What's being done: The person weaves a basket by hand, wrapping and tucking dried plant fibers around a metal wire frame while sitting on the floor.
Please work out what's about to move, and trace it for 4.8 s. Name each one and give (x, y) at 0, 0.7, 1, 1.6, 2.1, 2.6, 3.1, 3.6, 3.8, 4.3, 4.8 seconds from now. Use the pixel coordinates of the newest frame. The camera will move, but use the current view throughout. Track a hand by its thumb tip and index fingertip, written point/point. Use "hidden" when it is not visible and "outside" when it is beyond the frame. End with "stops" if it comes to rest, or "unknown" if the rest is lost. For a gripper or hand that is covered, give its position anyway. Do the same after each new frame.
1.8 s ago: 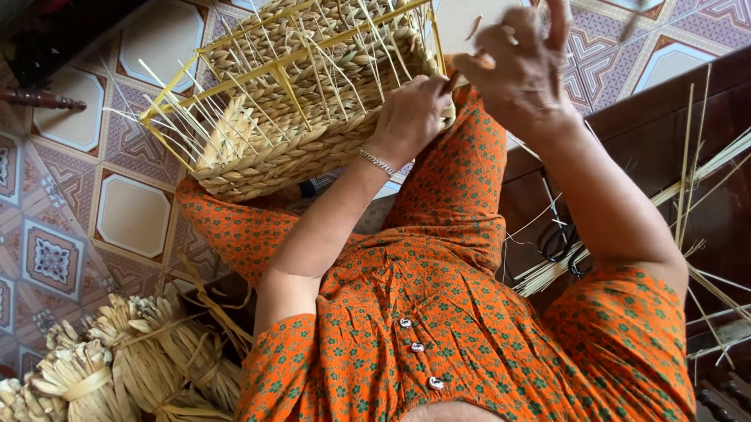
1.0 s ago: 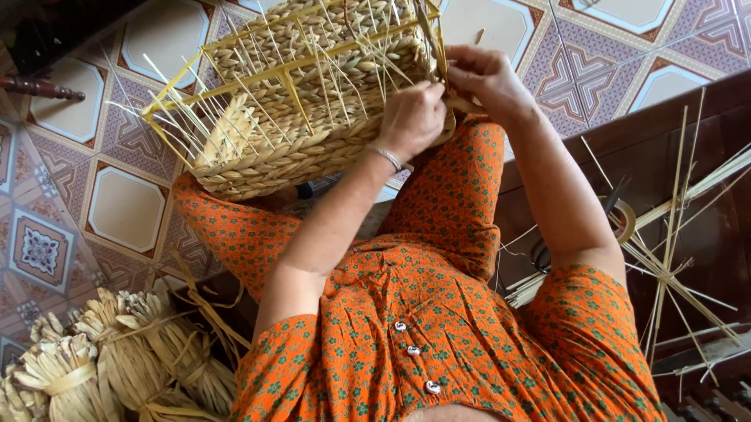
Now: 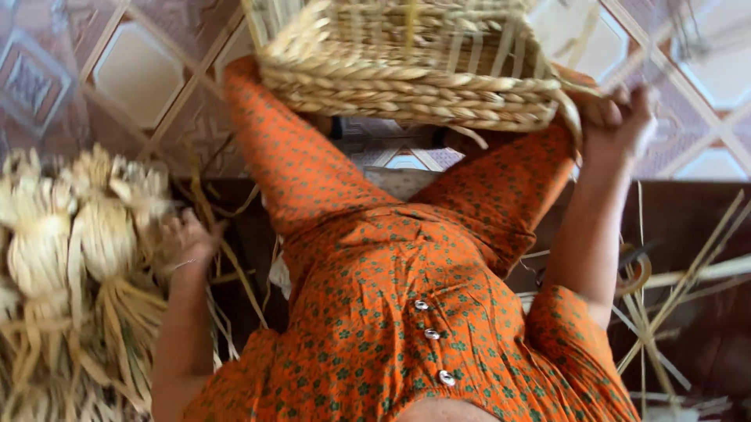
woven basket on wire frame: (399, 59) (380, 96) (386, 93) (430, 47) (450, 43) (459, 52) (450, 45) (457, 47) (442, 37) (447, 22) (459, 83)
long dried fiber strand: (217, 234) (225, 232) (249, 207) (568, 212) (741, 135) (732, 133) (743, 124) (741, 123) (675, 143) (598, 92) (414, 193)
left hand: (230, 220)/(191, 205) (230, 235)/(223, 229) (256, 210)/(263, 212) (547, 149)/(557, 136) (597, 101)/(609, 94) (601, 98)/(600, 105) (584, 109)/(583, 117) (616, 110)/(586, 123) (623, 101)/(597, 110) outside/(499, 23) (340, 115)/(329, 122)
right hand: (656, 77)/(641, 86) (636, 113)/(622, 108) (631, 126)/(627, 120) outside (717, 114)/(717, 108) (631, 111)/(631, 108) (620, 131)/(646, 124) (642, 101)/(642, 99) (619, 102)/(633, 111) (630, 80)/(621, 84) (544, 161)/(563, 170)

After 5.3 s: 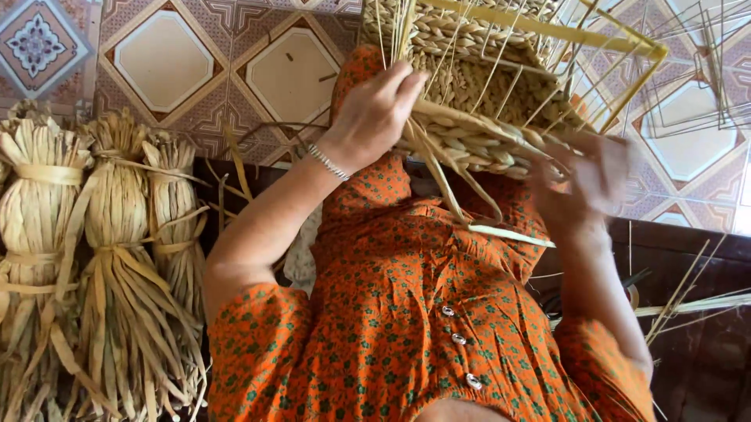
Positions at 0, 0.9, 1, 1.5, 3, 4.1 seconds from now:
woven basket on wire frame: (493, 84) (485, 86) (487, 86) (481, 86) (432, 112) (448, 82)
long dried fiber strand: (458, 170) (462, 168) (461, 168) (442, 169) hidden hidden
thin dried fiber strand: (276, 127) (276, 127) (276, 127) (276, 127) hidden (384, 220)
left hand: (410, 85)/(422, 68) (429, 107)/(438, 90) (429, 111)/(431, 98) (426, 89)/(435, 47) unknown
right hand: (528, 152)/(547, 148) (510, 109)/(504, 111) (500, 116)/(501, 114) (450, 138)/(465, 133) (440, 144)/(434, 116) (486, 134)/(479, 136)

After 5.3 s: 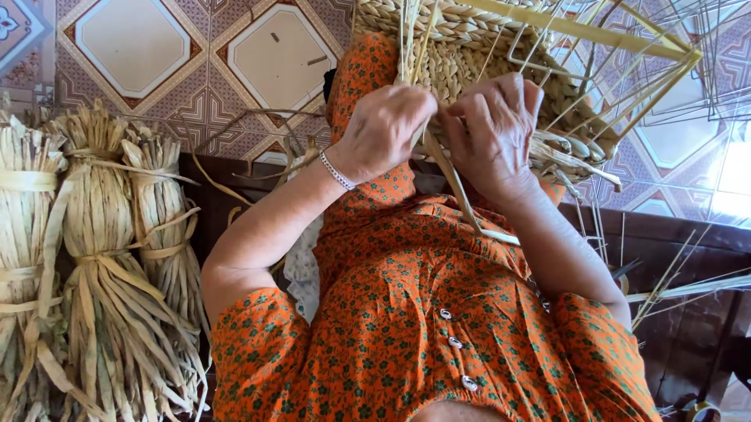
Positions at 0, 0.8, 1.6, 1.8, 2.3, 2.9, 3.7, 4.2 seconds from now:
woven basket on wire frame: (505, 76) (518, 83) (518, 82) (516, 84) (515, 88) (523, 88) stops
thin dried fiber strand: (444, 111) (517, 127) (504, 124) (508, 132) (524, 140) (721, 175) (599, 191) hidden
left hand: (434, 114)/(429, 110) (448, 131)/(483, 111) (455, 109)/(453, 113) (474, 85)/(471, 83) (476, 102)/(492, 98) (499, 122)/(506, 125) (495, 117)/(491, 120) (516, 92)/(538, 58)
right hand: (442, 109)/(458, 107) (530, 124)/(537, 123) (500, 113)/(527, 113) (508, 131)/(525, 127) (512, 158)/(522, 150) (551, 133)/(558, 132) (522, 117)/(555, 124) (567, 163)/(579, 158)

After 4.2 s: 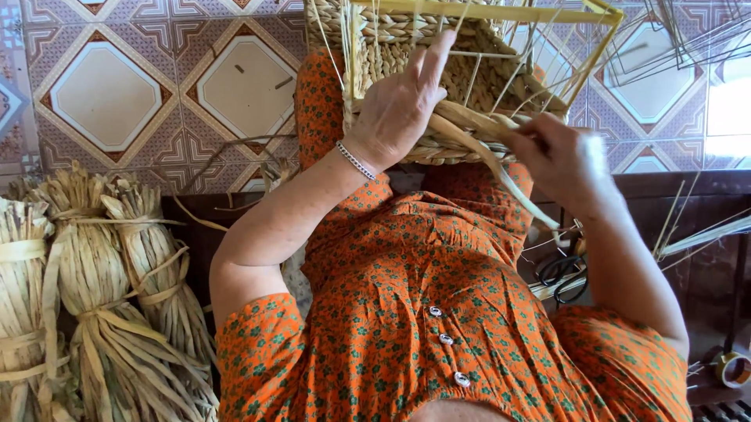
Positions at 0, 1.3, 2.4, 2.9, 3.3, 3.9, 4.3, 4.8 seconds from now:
left hand: (439, 80)/(444, 44) (433, 116)/(434, 92) (447, 96)/(444, 94) (468, 98)/(438, 116) (447, 94)/(428, 109) (450, 100)/(431, 94) (476, 88)/(464, 99) (453, 136)/(484, 102)
right hand: (507, 134)/(518, 127) (472, 84)/(469, 66) (523, 82)/(534, 73) (504, 121)/(509, 115) (553, 141)/(542, 155) (668, 175)/(628, 165) (481, 165)/(502, 142) (520, 125)/(519, 116)

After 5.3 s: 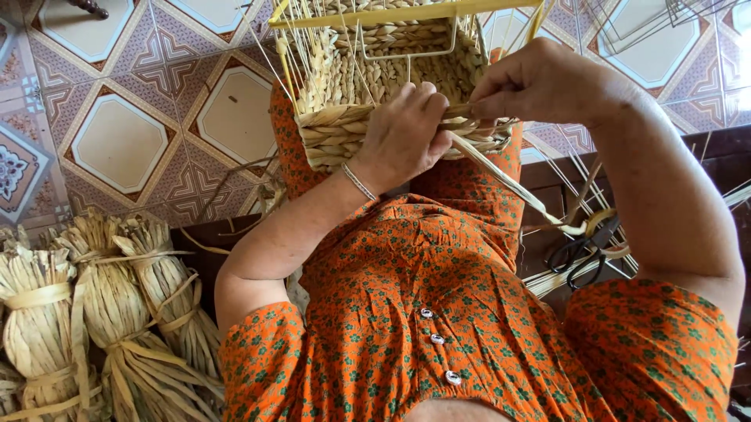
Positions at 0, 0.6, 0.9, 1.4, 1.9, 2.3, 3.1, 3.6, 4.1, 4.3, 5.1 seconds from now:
left hand: (443, 132)/(443, 99) (423, 117)/(425, 112) (439, 89)/(434, 67) (449, 90)/(450, 84) (455, 126)/(460, 110) (454, 108)/(460, 93) (454, 90)/(456, 57) (472, 89)/(476, 89) (468, 121)/(493, 94) (471, 119)/(481, 114) (464, 113)/(467, 99)
right hand: (483, 109)/(480, 105) (454, 99)/(472, 95) (465, 123)/(473, 122) (474, 170)/(483, 158) (496, 94)/(499, 78) (512, 95)/(516, 98) (497, 116)/(509, 108) (496, 140)/(504, 129) (510, 117)/(502, 98) (521, 94)/(520, 72) (510, 101)/(526, 83)

